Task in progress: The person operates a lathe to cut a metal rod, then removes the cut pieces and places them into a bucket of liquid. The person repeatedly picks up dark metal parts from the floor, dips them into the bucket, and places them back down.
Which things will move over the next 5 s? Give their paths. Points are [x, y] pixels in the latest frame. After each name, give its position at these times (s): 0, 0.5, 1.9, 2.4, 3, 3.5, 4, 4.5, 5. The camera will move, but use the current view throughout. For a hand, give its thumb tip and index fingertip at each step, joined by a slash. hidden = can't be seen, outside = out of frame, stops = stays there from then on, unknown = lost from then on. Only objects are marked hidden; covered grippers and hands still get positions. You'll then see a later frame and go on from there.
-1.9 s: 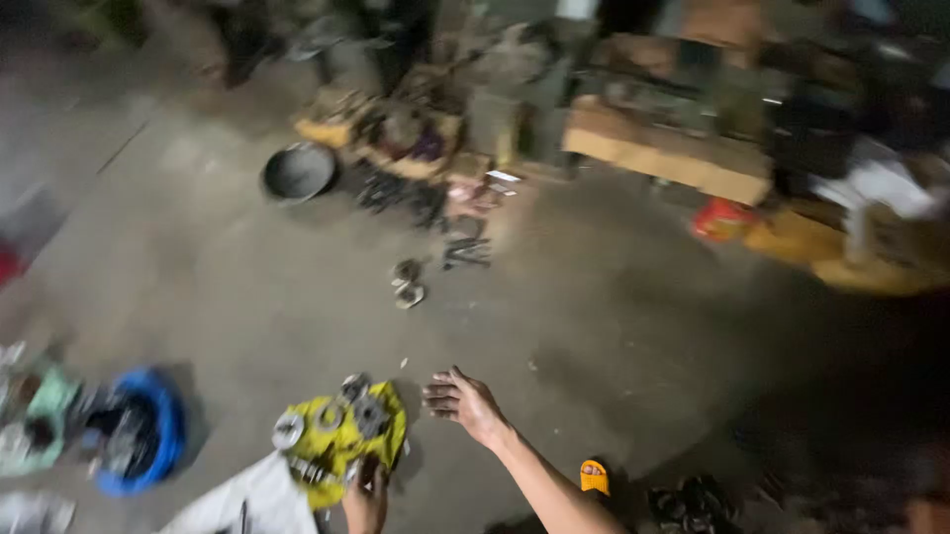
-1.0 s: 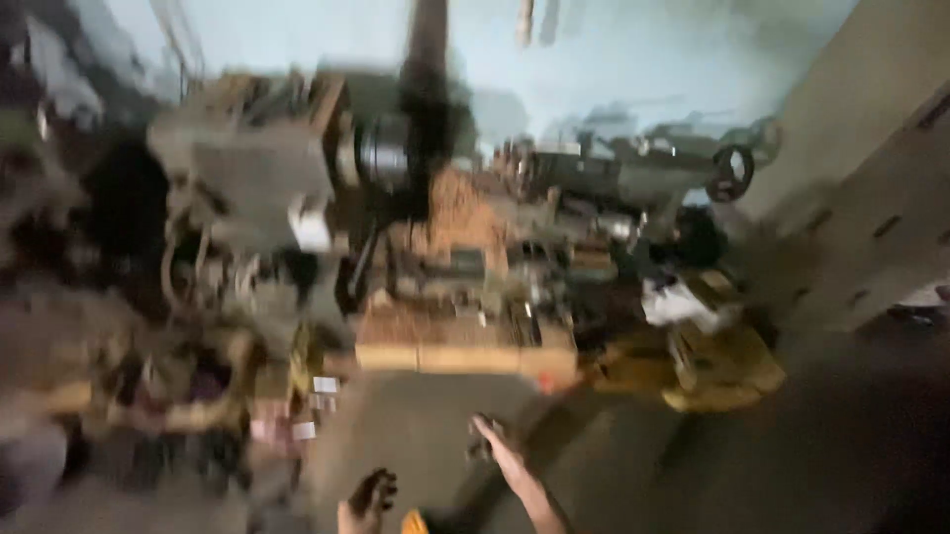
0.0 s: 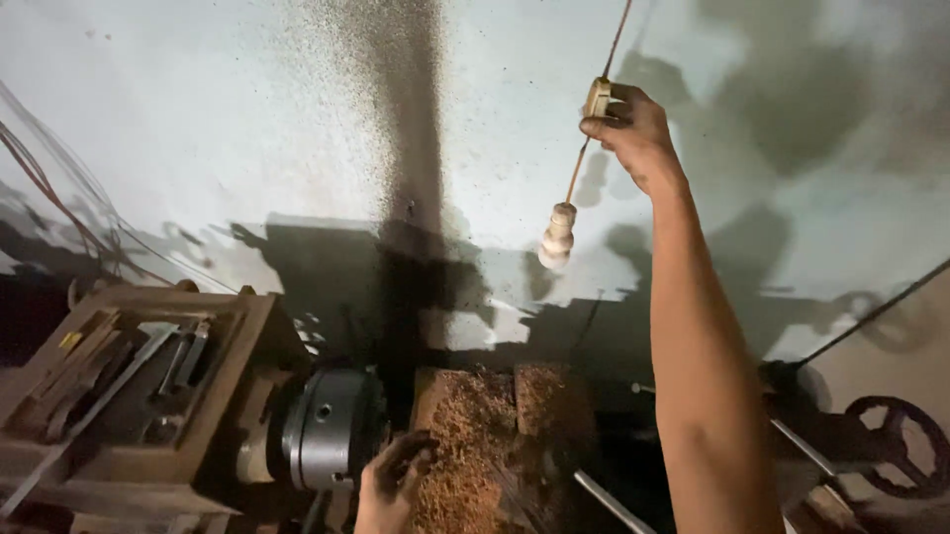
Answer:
hanging light bulb with cord switch: [558, 234] [499, 166] stops
T-handle tool post wrench: hidden hidden hidden hidden hidden outside [484, 325] [484, 315] [514, 335]
lathe tool post with locking lever: [537, 478] [537, 478] [548, 307] [531, 393] stops
left hand: [421, 455]/[427, 439] [495, 312]/[464, 291] [550, 348]/[517, 284] [416, 473]/[410, 470] [431, 452]/[430, 430] outside [504, 294]/[485, 302] [498, 324]/[460, 305] [511, 495]/[494, 486]
right hand: [588, 120]/[607, 88] [710, 49]/[722, 27] [621, 330]/[661, 341] [511, 467]/[508, 454] [405, 491]/[407, 472] [418, 498]/[418, 486] [587, 455]/[579, 443] [537, 316]/[540, 323] [449, 344]/[456, 334]

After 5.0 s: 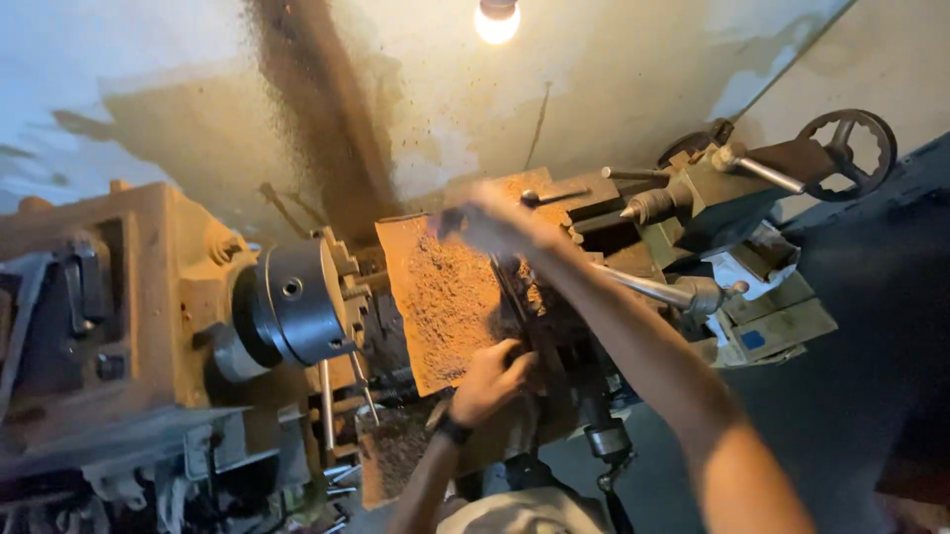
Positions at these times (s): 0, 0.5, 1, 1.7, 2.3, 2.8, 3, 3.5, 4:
T-handle tool post wrench: [530, 200] [519, 168] [552, 170] [572, 179] [523, 204] stops
round-shank lathe cutting tool: [506, 288] [506, 288] [506, 288] [506, 288] [498, 299] [467, 292] [438, 337] [428, 339] [393, 340]
flat dark metal shim bar: hidden hidden hidden hidden hidden [524, 331] [508, 291] [458, 350] [453, 337]
left hand: [534, 361]/[517, 358] [499, 308]/[498, 296] [523, 185]/[510, 133] [547, 249]/[535, 239] [503, 307]/[508, 295] [465, 301]/[467, 286] [439, 348]/[436, 342] [443, 350]/[442, 342] [412, 329]/[408, 317]
right hand: [460, 230]/[464, 222] [499, 183]/[518, 173] [540, 190]/[558, 178] [578, 181]/[563, 165] [619, 371]/[619, 362] [503, 376]/[524, 341] [484, 316]/[509, 292] [455, 361]/[453, 348] [454, 314]/[453, 320]

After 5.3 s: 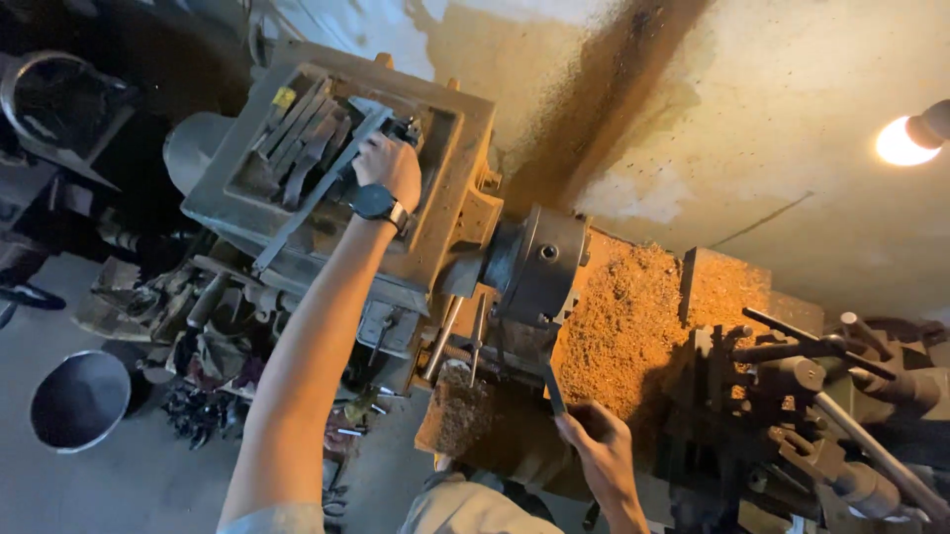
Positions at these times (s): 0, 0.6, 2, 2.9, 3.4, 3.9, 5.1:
T-handle tool post wrench: [824, 347] [824, 347] [824, 347] [824, 347] [824, 347] [824, 347] outside
round-shank lathe cutting tool: [395, 136] [372, 240] [372, 240] hidden hidden hidden hidden
flat dark metal shim bar: [554, 390] [436, 206] [399, 278] hidden hidden hidden hidden
square-shank lathe cutting tool: hidden [301, 394] outside [554, 486] [594, 474] [615, 484] [650, 494]
left hand: [405, 162]/[393, 155] [301, 364]/[322, 358] [584, 491]/[599, 494] [503, 461]/[505, 451] [561, 441]/[558, 444] [592, 463]/[594, 456] [643, 463]/[646, 477]
right hand: [562, 417]/[560, 416] [402, 239]/[426, 243] outside/[619, 514] [580, 404]/[627, 392] outside/[609, 525] outside [793, 528]/[791, 521]

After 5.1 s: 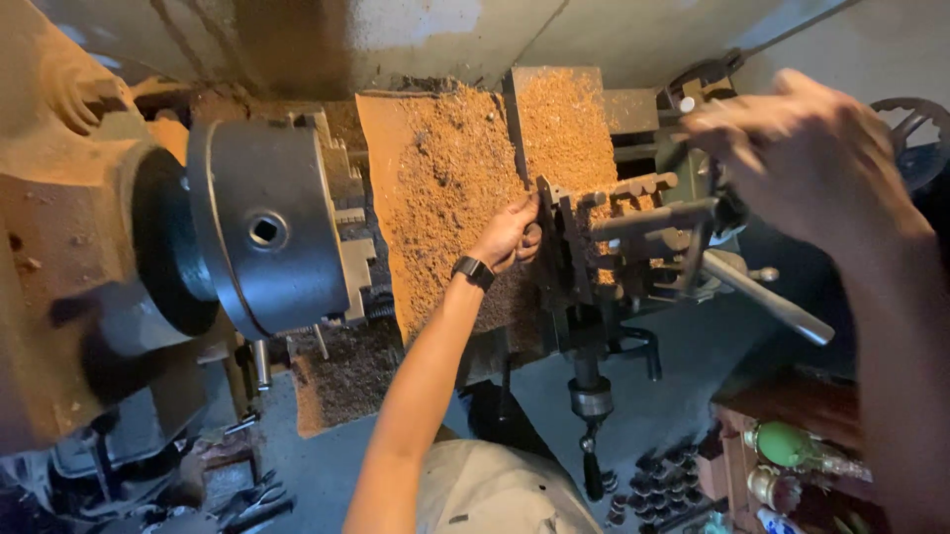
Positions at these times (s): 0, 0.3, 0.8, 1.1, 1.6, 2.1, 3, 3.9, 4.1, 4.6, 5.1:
T-handle tool post wrench: [704, 212] [693, 233] [685, 230] [707, 226] [690, 186] [684, 206] [616, 188] [619, 196] [575, 171] [590, 123] [621, 107]
square-shank lathe cutting tool: [546, 223] [550, 222] [549, 220] [549, 225] [547, 223] [536, 225] [532, 224] [575, 182] stops
left hand: [536, 195]/[545, 208] [539, 199]/[547, 216] [537, 198]/[551, 208] [535, 202]/[554, 204] [537, 200]/[549, 212] [525, 199]/[534, 216] [509, 198]/[515, 216] [460, 252]/[477, 253] [468, 240]/[485, 243] outside [568, 19]/[580, 3]
right hand: [708, 155]/[702, 150] [693, 308]/[706, 302] [701, 246]/[660, 218] [702, 259]/[704, 218] [738, 200]/[732, 165] [747, 199]/[732, 204] [634, 194]/[620, 146] [648, 188]/[618, 180] [608, 187]/[594, 146] [600, 118]/[636, 119] [643, 114]/[658, 93]

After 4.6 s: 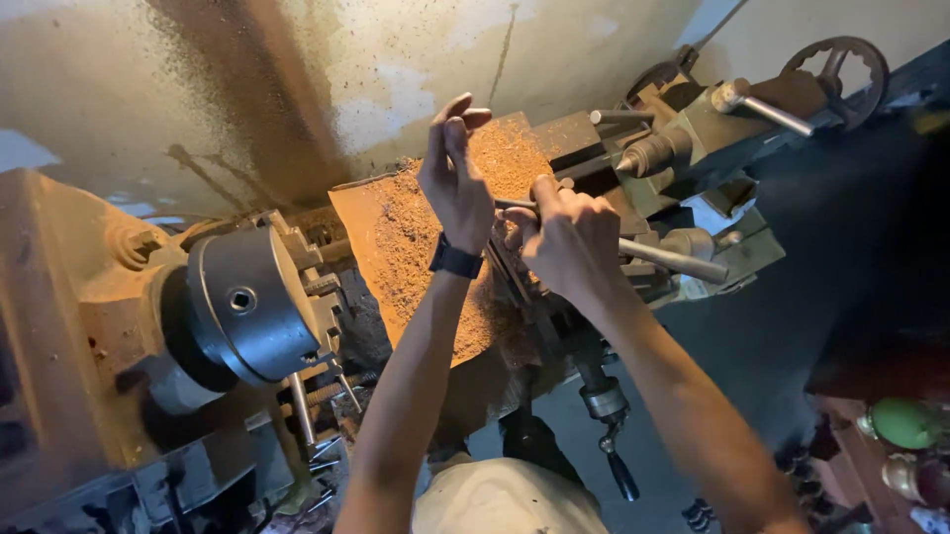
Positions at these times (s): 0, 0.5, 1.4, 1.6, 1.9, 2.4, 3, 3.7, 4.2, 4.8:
T-handle tool post wrench: [528, 206] [559, 180] [469, 194] [435, 200] [403, 454] [364, 406] hidden hidden hidden hidden
lathe tool post with locking lever: [554, 260] [554, 260] [554, 260] [554, 260] [554, 260] [554, 260] [554, 260] [525, 360] [505, 325] [505, 322]
left hand: [455, 127]/[466, 106] [434, 157]/[455, 135] [459, 146]/[432, 157] [438, 214]/[424, 219] [417, 473]/[399, 458] [377, 400]/[369, 406] [374, 394]/[364, 395] [466, 336]/[468, 314] [569, 434]/[528, 374] [573, 415]/[571, 386]
right hand: [509, 212]/[544, 204] [554, 196]/[563, 175] [501, 207]/[513, 159] [531, 290]/[528, 288] [534, 383]/[529, 373] [499, 446]/[495, 434] [533, 428]/[528, 419] [679, 304]/[712, 281] [528, 292]/[537, 263] [619, 278]/[595, 256]

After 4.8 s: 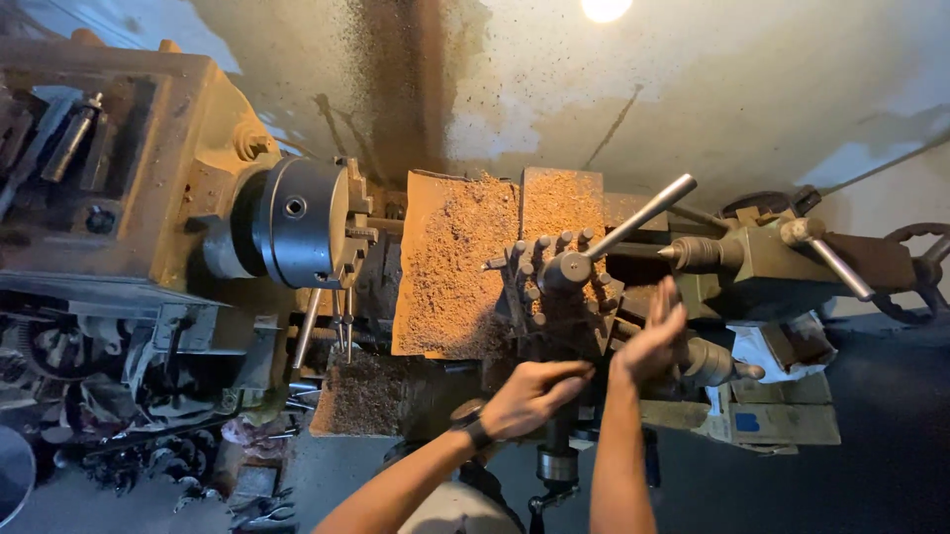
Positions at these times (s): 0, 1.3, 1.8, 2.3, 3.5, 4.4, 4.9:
lathe tool post with locking lever: [563, 285] [547, 294] [544, 282] [557, 275] [465, 242] stops
lathe compound slide: [653, 349] [653, 349] [588, 321] [637, 338] [592, 284] stops
T-handle chuck key: [349, 319] [349, 319] [349, 319] [349, 319] [349, 319] [349, 319] [243, 311]
left hand: [578, 385]/[588, 367] [604, 321]/[608, 270] [588, 317]/[589, 303] [576, 317]/[590, 283] [483, 394]/[473, 373] [373, 353]/[373, 358] [351, 384]/[352, 404]
right hand: [680, 305]/[669, 280] [620, 318]/[644, 320] [609, 386]/[602, 366] [664, 376]/[667, 362] [597, 364]/[603, 357] [455, 481]/[465, 466] [297, 424]/[300, 398]

